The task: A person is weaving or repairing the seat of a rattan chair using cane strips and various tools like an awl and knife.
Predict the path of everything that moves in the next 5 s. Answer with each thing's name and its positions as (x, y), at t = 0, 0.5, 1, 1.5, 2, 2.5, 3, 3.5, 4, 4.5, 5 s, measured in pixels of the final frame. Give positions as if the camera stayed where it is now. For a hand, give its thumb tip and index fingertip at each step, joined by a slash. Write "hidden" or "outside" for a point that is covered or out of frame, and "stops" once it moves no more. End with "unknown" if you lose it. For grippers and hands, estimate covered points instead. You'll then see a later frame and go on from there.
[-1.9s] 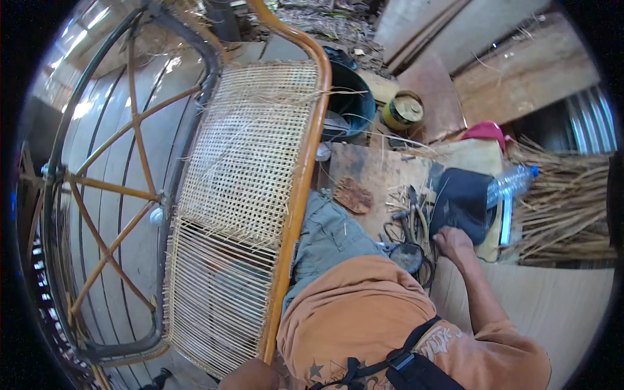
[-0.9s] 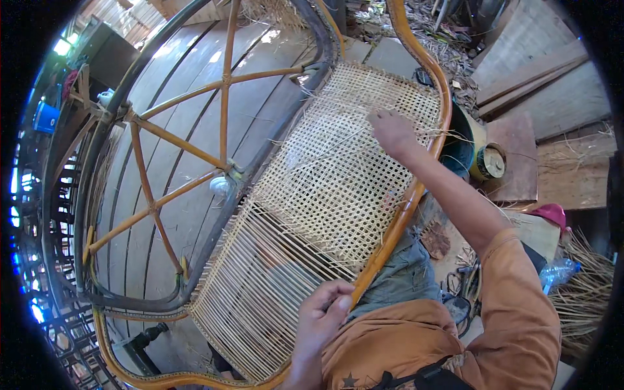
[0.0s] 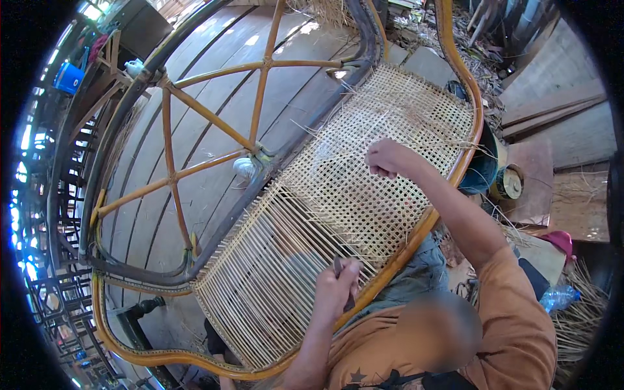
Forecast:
knife with black handle: (340, 275) (359, 285) (322, 258) (327, 236) (324, 232) (322, 230) (383, 241) (382, 230) (371, 225) (359, 219) (343, 217)
thin cane strip: (359, 166) (381, 280) (379, 248) (377, 233) (374, 235) (375, 229) (409, 231) (402, 227) (396, 231) (411, 230) (401, 237)
left hand: (357, 264)/(360, 266) (377, 277)/(377, 277) (343, 248)/(342, 248) (337, 233)/(332, 234) (331, 235)/(327, 235) (332, 229)/(327, 233) (388, 240)/(382, 241) (383, 234)/(373, 240) (376, 236)/(367, 239) (390, 227)/(386, 229) (384, 233)/(376, 230)
right hand: (372, 161)/(372, 165) (395, 284)/(396, 287) (419, 241)/(420, 245) (418, 228)/(424, 229) (420, 231)/(424, 230) (420, 224)/(425, 225) (436, 226)/(438, 218) (418, 226)/(418, 223) (412, 231)/(418, 234) (410, 235)/(416, 239) (410, 237)/(414, 239)

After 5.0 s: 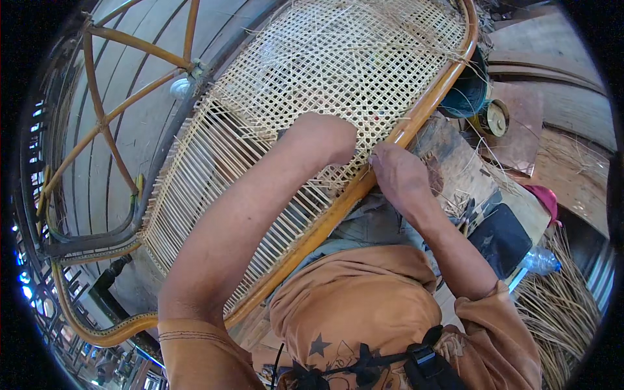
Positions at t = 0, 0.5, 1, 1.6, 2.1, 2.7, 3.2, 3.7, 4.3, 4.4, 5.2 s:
knife with black handle: (284, 135) (215, 138) (272, 151) (287, 128) (298, 123) (291, 128) (305, 129) (282, 135) (290, 128) (290, 127) (218, 178)
thin cane strip: (363, 159) (340, 152) (349, 153) (361, 154) (366, 150) (364, 156) (359, 157) (354, 159) (358, 152) (355, 152) (334, 150)
left hand: (339, 153)/(330, 150) (308, 146)/(276, 144) (342, 151)/(320, 154) (330, 144)/(330, 144) (338, 147)/(338, 145) (333, 151)/(332, 149) (338, 154)/(338, 152) (329, 152)/(330, 147) (345, 149)/(338, 138) (340, 145)/(335, 136) (288, 146)/(266, 156)
right hand: (374, 159)/(379, 163) (380, 143)/(383, 144) (362, 153)/(371, 154) (369, 157)/(376, 161) (369, 164)/(372, 159) (368, 169)/(371, 163) (366, 166)/(371, 165) (364, 162)/(371, 163) (366, 154)/(370, 149) (368, 147)/(371, 143) (381, 149)/(392, 147)

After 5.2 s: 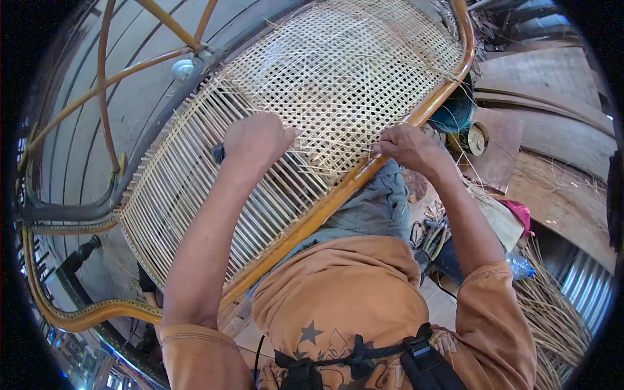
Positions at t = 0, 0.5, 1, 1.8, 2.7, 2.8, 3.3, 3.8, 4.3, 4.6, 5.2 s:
knife with black handle: (219, 153) (218, 167) (358, 133) (348, 132) (363, 127) (363, 128) (363, 128) (363, 127) (319, 137) (321, 132) (326, 133)
thin cane strip: (336, 143) (344, 146) (377, 141) (370, 145) (366, 138) (366, 139) (367, 141) (364, 143) (353, 147) stops
left hand: (295, 132)/(270, 140) (301, 138)/(277, 148) (373, 144)/(369, 145) (363, 142)/(357, 146) (356, 144)/(343, 142) (358, 144)/(343, 141) (356, 144)/(342, 141) (356, 144)/(343, 142) (327, 144)/(312, 140) (332, 146)/(312, 144) (328, 148)/(313, 155)
right hand: (379, 148)/(388, 149) (383, 153)/(389, 152) (384, 143)/(385, 140) (379, 148)/(379, 143) (377, 136)/(377, 134) (377, 136)/(376, 134) (377, 135)/(377, 134) (375, 136)/(373, 133) (375, 140)/(376, 131) (371, 147)/(372, 140) (372, 142)/(372, 138)

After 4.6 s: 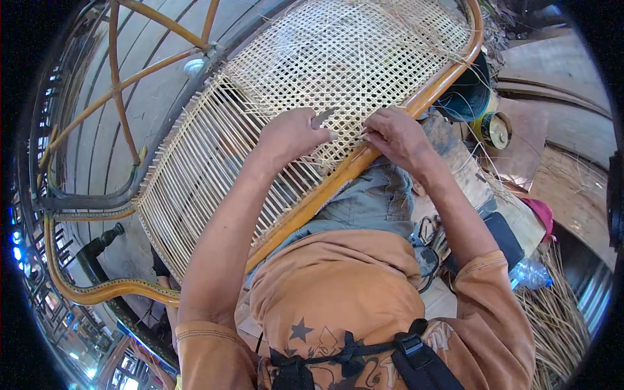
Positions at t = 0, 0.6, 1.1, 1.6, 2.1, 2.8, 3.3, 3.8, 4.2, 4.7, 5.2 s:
knife with black handle: (317, 122) (321, 122) (311, 118) (302, 118) (297, 119) (345, 110) (382, 169) (379, 168) (380, 166) (381, 170) (387, 208)
thin cane strip: (349, 136) (348, 135) (345, 145) (347, 145) (344, 146) (353, 130) (351, 133) (362, 142) (369, 140) (363, 140) (362, 136)
left hand: (328, 136)/(310, 134) (323, 137)/(310, 145) (314, 136)/(305, 145) (310, 136)/(304, 145) (307, 140)/(295, 147) (349, 114)/(334, 118) (347, 116)/(338, 124) (350, 137)/(338, 138) (356, 133)/(339, 137) (355, 132)/(335, 132) (361, 136)/(355, 131)
right hand: (369, 135)/(370, 128) (368, 130)/(369, 126) (375, 126)/(378, 125) (377, 136)/(380, 130) (377, 133)/(378, 126) (365, 134)/(365, 121) (387, 182)/(389, 173) (377, 181)/(386, 177) (375, 182)/(389, 179) (380, 183)/(390, 176) (390, 227)/(399, 210)

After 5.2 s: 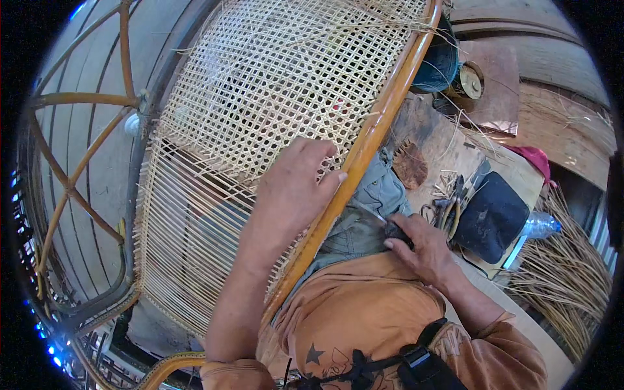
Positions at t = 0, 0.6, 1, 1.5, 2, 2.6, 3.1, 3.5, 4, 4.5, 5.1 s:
knife with black handle: (384, 222) (381, 187) (379, 172) (397, 166) (391, 162) (351, 140) (346, 132) (407, 184) (323, 250) (279, 230) (280, 231)
thin cane strip: (336, 162) (342, 165) (339, 162) (341, 163) (332, 166) (321, 169) (321, 165) hidden hidden hidden hidden
shallow round tin: hidden hidden hidden hidden hidden hidden hidden hidden hidden (415, 232) (430, 189)
left hand: (336, 165)/(327, 159) (339, 183)/(339, 175) (331, 178)/(331, 171) (343, 191)/(343, 183) (331, 192)/(328, 184) (298, 174)/(280, 182) (301, 169)/(285, 180) (318, 187)/(296, 186) (319, 234)/(335, 232) (294, 204)/(294, 198) (294, 200)/(297, 200)
right hand: (393, 243)/(397, 219) (386, 209)/(387, 181) (386, 192)/(381, 164) (395, 193)/(399, 161) (390, 194)/(390, 151) (344, 161)/(359, 144) (341, 153)/(359, 134) (401, 204)/(410, 181) (418, 226)/(418, 218) (422, 243)/(419, 238) (441, 204)/(442, 199)

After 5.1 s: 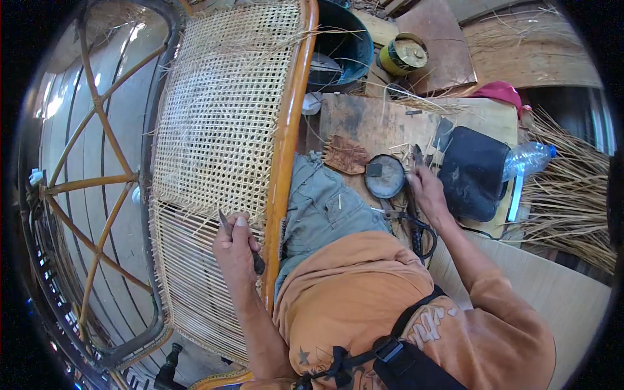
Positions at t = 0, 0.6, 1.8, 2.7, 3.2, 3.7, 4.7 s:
knife with black handle: (238, 242) (248, 190) (288, 203) (290, 207) (240, 202) (256, 181) (252, 175)
metal shears with dark loop handles: (412, 207) (408, 198) (328, 193) (304, 193) (350, 180) (383, 190) (383, 190)
thin cane strip: (409, 96) hidden hidden hidden hidden (361, 94) (368, 94)
left hand: (240, 216)/(247, 216) (256, 187)/(245, 174) (278, 206)/(275, 199) (281, 210)/(277, 202) (245, 202)/(240, 196) (264, 190)/(256, 186) (269, 184)/(255, 187)
right hand: (410, 181)/(410, 176) (397, 208)/(394, 204) (297, 197)/(327, 206) (305, 201)/(324, 202) (338, 198)/(359, 192) (336, 105)/(334, 98) (349, 95)/(351, 93)

